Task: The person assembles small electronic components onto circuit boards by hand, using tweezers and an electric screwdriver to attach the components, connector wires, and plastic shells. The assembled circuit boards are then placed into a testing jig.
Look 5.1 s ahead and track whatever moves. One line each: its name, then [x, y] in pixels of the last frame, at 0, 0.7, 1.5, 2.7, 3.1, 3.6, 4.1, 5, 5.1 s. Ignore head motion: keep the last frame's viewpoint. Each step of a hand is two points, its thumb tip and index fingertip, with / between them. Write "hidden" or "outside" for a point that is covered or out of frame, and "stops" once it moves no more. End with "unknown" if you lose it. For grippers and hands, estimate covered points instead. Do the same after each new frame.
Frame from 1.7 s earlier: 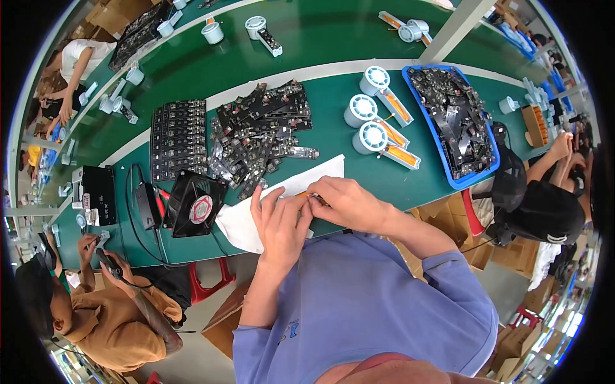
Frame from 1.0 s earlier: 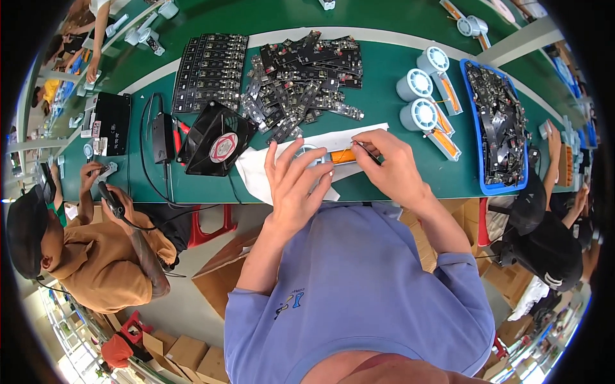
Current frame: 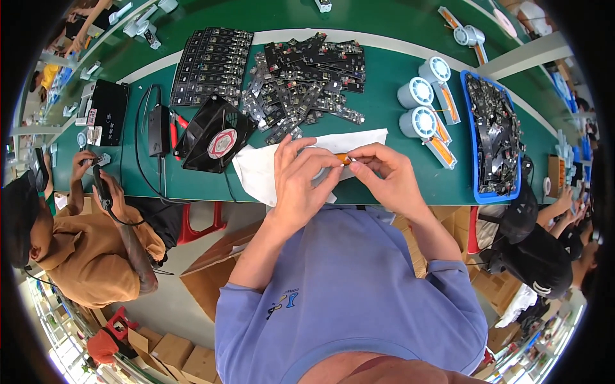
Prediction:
left hand: [337, 169]/[335, 164] [338, 165]/[339, 159] [339, 166]/[340, 162] [349, 165]/[346, 158] [347, 163]/[343, 157] [331, 162]/[332, 158] [325, 171]/[332, 162] [319, 178]/[327, 164] [320, 178]/[327, 163]

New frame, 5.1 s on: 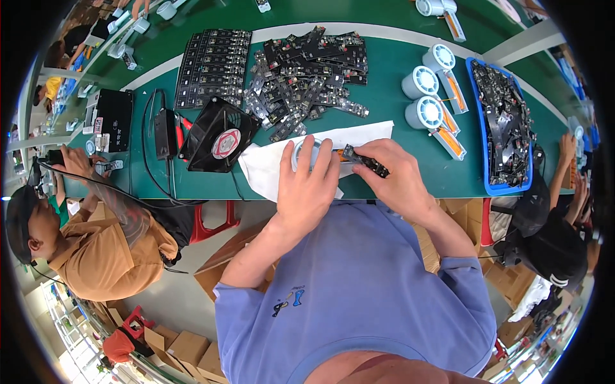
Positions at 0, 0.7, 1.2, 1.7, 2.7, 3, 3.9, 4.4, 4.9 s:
light blue handheld fan shell with orange battery: [329, 155] [333, 156] [332, 156] [321, 146] outside outside outside outside outside
narrow black circuit board: [366, 161] [347, 156] [347, 159] [348, 149] outside outside outside outside outside
light blue handheld fan shell with orange battery: [422, 6] [422, 6] [422, 6] [422, 6] [422, 6] outside [324, 123] [330, 162] [320, 160]
left hand: [327, 173]/[333, 157] [329, 168]/[333, 152] [326, 166]/[328, 151] [313, 173]/[316, 157] [324, 180]/[328, 169] [322, 180]/[325, 169] [324, 157]/[305, 123] [321, 172]/[315, 152] [307, 174]/[303, 159]
right hand: [360, 168]/[359, 150] [354, 165]/[350, 151] [345, 171]/[341, 152] [354, 161]/[344, 142] outside outside [324, 169]/[331, 121] [351, 0]/outside outside

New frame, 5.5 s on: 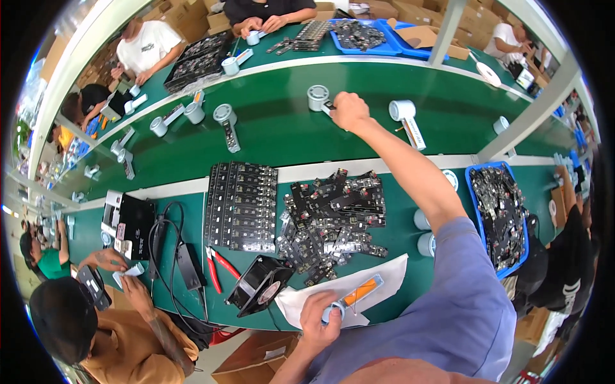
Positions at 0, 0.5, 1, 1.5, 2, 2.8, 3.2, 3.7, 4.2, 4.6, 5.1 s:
light blue handheld fan shell with orange battery: [325, 104] [324, 96] [308, 102] [308, 102] [308, 102] [308, 102] hidden hidden hidden hidden hidden
light blue handheld fan shell with orange battery: [407, 122] [407, 122] [390, 116] [396, 89] [399, 103] [399, 103] [399, 103] hidden hidden hidden hidden
narrow black circuit board: hidden hidden hidden hidden hidden hidden [333, 238] [365, 282] [377, 289] [375, 287] [386, 285]
left hand: [337, 307]/[334, 296] [336, 307]/[334, 296] [331, 304]/[327, 292] [325, 305]/[321, 294] [329, 305]/[322, 290] [350, 296]/[350, 288] [345, 295]/[342, 290] [347, 296]/[344, 291] [349, 296]/[348, 291] [354, 298]/[355, 293] [358, 300]/[359, 298]
right hand: [332, 111]/[337, 109] [332, 106]/[331, 106] [373, 113]/[381, 102] [391, 97]/[393, 103] [393, 121]/[390, 117] [338, 250]/[330, 238] [340, 241]/[336, 232] [362, 274]/[355, 275] [367, 291]/[364, 283] [361, 292]/[360, 282] [379, 290]/[373, 280]

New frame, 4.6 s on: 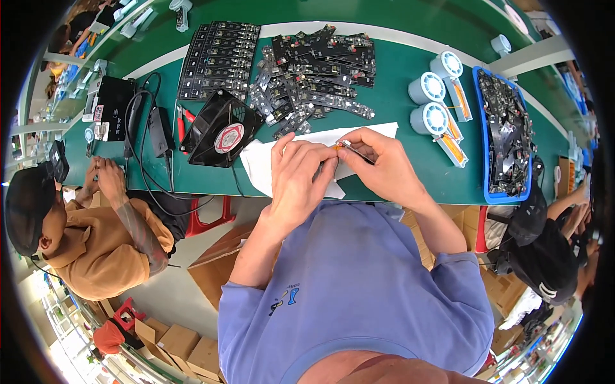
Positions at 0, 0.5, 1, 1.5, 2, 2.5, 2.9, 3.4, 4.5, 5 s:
light blue handheld fan shell with orange battery: [329, 156] [337, 154] [343, 160] [344, 161] [343, 161] [340, 160] [337, 160] [335, 160] [343, 164] [342, 164]
narrow black circuit board: [357, 152] [371, 149] [372, 176] [367, 166] [369, 162] [368, 165] [365, 165] [370, 152] [368, 154] [367, 160]
left hand: [331, 162]/[333, 153] [336, 166]/[337, 161] [343, 163]/[344, 159] [343, 162]/[345, 158] [343, 161]/[345, 156] [344, 164]/[347, 158] [344, 164]/[346, 158] [340, 179]/[353, 167] [342, 165]/[342, 162] [342, 161]/[343, 159]
right hand: [341, 154]/[341, 143] [362, 152]/[356, 140] [361, 160]/[353, 154] [358, 163]/[354, 155] [359, 163]/[354, 150] [356, 164]/[357, 152] [354, 166]/[354, 153] [356, 151]/[357, 142] [362, 156]/[357, 148] [358, 163]/[354, 152]

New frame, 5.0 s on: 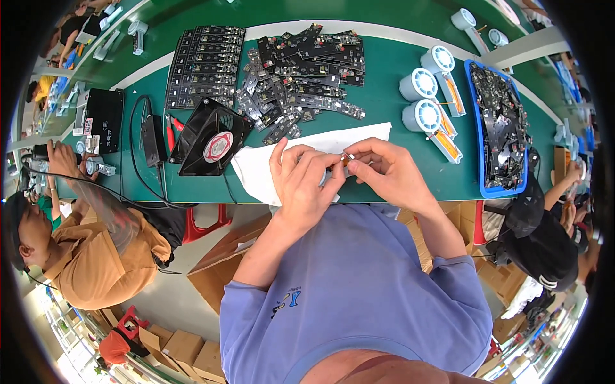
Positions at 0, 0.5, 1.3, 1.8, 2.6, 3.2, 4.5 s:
narrow black circuit board: [359, 161] [361, 161] [359, 167] [362, 167] [359, 165] [359, 163] [348, 151]

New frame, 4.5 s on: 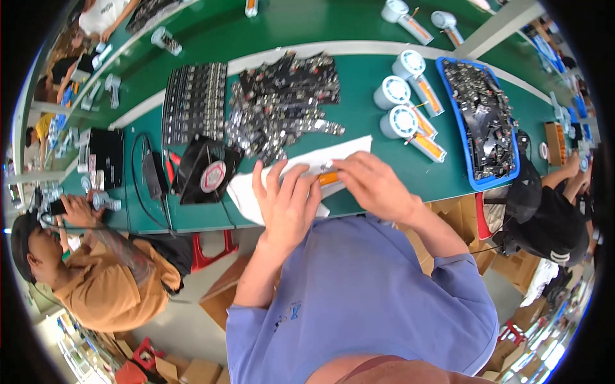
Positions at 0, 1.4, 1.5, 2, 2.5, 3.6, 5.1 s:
light blue handheld fan shell with orange battery: [319, 180] [308, 180] [308, 178] [307, 186] [310, 183] [309, 181] [300, 123]
narrow black circuit board: [332, 167] [325, 176] [324, 174] [317, 180] [322, 170] [319, 174] [317, 119]
left hand: [313, 183]/[313, 179] [306, 197]/[309, 183] [306, 197]/[308, 182] [306, 199]/[302, 183] [300, 206]/[307, 184] [304, 200]/[306, 184] [300, 209]/[294, 196]
right hand: [343, 178]/[335, 164] [342, 184]/[332, 168] [340, 184]/[331, 167] [339, 186]/[323, 172] [336, 182]/[328, 167] [336, 185]/[326, 170] [334, 130]/[320, 114]

